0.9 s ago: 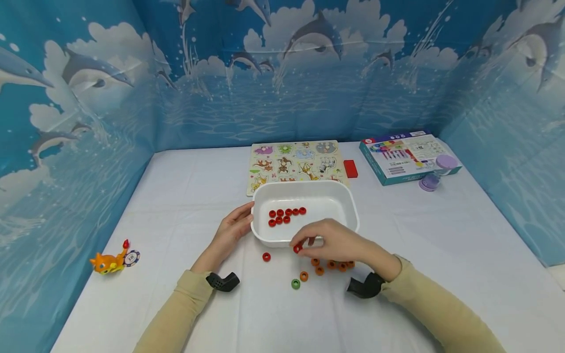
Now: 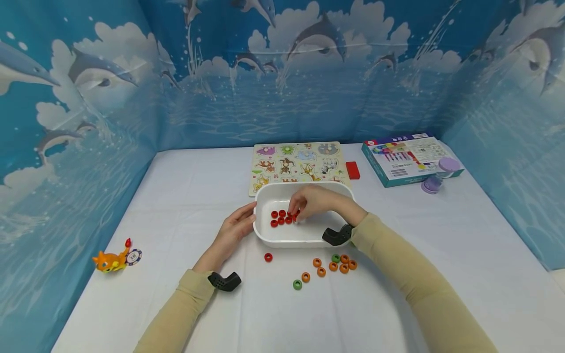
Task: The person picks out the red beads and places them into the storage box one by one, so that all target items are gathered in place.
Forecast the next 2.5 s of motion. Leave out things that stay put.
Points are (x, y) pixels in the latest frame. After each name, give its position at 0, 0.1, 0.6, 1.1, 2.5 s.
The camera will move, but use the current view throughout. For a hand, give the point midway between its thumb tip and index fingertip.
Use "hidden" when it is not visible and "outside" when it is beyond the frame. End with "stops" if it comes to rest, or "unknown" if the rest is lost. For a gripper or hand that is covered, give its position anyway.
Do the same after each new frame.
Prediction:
red ring bead: (268, 257) (268, 257) (268, 257) hidden (299, 232)
right hand: (303, 217) (303, 218) (295, 217) (274, 268) (306, 235)

